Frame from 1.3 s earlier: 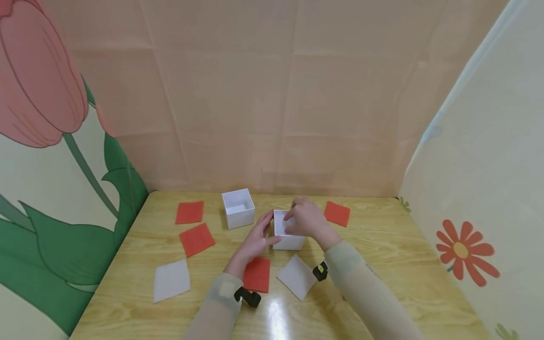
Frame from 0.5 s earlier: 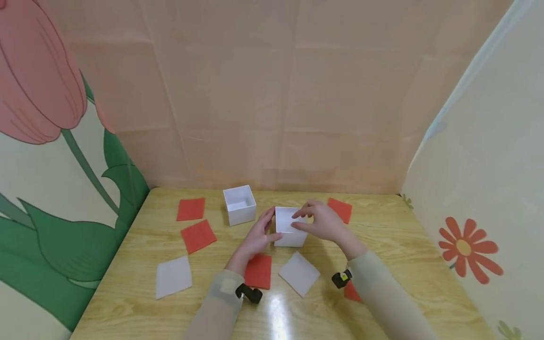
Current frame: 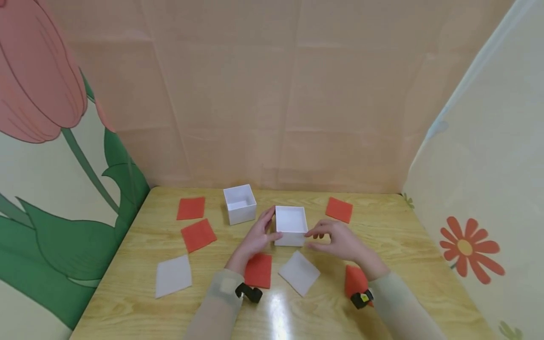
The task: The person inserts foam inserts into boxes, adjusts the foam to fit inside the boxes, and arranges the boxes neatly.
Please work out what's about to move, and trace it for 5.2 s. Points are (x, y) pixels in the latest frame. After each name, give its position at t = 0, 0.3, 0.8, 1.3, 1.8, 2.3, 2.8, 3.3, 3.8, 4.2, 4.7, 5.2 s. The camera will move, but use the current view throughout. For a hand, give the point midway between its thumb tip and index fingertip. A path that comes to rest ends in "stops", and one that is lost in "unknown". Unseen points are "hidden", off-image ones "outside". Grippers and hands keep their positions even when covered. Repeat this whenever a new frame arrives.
white foam square: (299, 273) (299, 273) (299, 273) (299, 273) (299, 274) (299, 274) (296, 274) (295, 276) (298, 276) (307, 268) (305, 234) (291, 216)
right hand: (317, 243) (319, 250) (316, 267) (314, 272) (310, 272) (309, 272) (310, 274) (308, 276) (311, 276) (319, 267) (316, 236) (304, 217)

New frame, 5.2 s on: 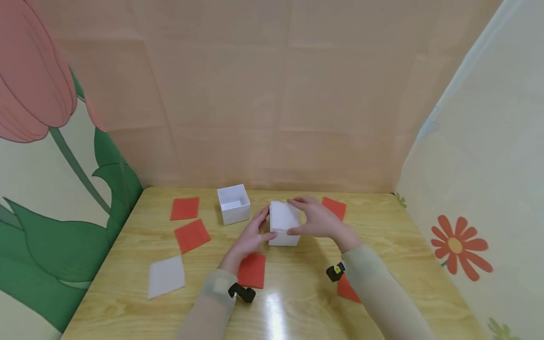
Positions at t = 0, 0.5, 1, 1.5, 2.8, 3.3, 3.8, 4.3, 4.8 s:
right hand: (298, 217) (298, 219) (298, 218) (296, 221) (305, 220) (303, 221) (295, 219) (288, 223) (294, 222)

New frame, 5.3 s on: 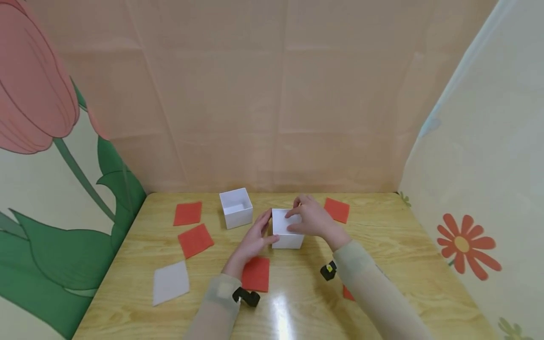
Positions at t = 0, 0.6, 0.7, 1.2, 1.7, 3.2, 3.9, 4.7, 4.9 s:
left hand: (286, 222) (286, 222) (286, 223) (286, 222) (286, 222) (204, 251) (192, 279) (187, 280) (185, 277)
right hand: (296, 225) (297, 224) (299, 223) (301, 224) (306, 214) (307, 221) stops

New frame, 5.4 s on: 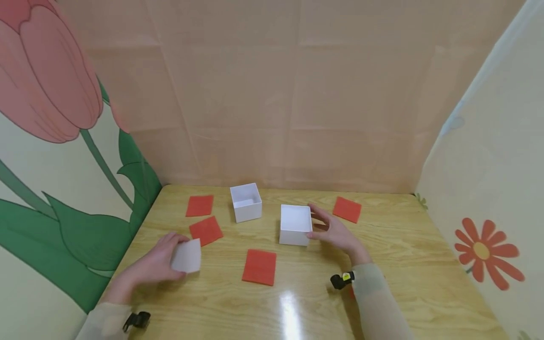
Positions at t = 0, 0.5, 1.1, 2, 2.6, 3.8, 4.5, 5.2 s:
white foam square: (186, 257) (194, 248) (216, 238) (288, 217) (296, 216) (296, 219) stops
left hand: (198, 258) (206, 249) (227, 238) (299, 218) (307, 216) (307, 218) (311, 219) (310, 221)

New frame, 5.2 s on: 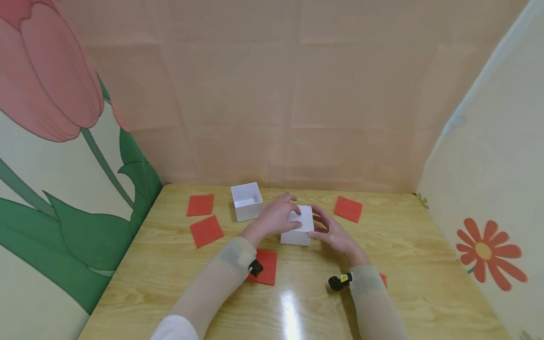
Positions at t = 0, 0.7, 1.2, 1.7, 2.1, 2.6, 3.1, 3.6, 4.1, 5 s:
left hand: (311, 221) (312, 220) (312, 221) (314, 223) (315, 223) (314, 223) (307, 220) (304, 218) (274, 202) (244, 198)

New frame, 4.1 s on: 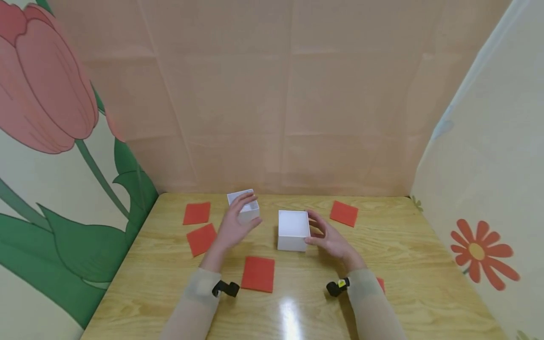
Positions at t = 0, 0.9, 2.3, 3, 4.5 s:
red foam square: (382, 284) (382, 284) (382, 284) (382, 284) (360, 279)
left hand: (270, 208) (240, 204) stops
right hand: (315, 224) (315, 224) (348, 246) (368, 280) (373, 286)

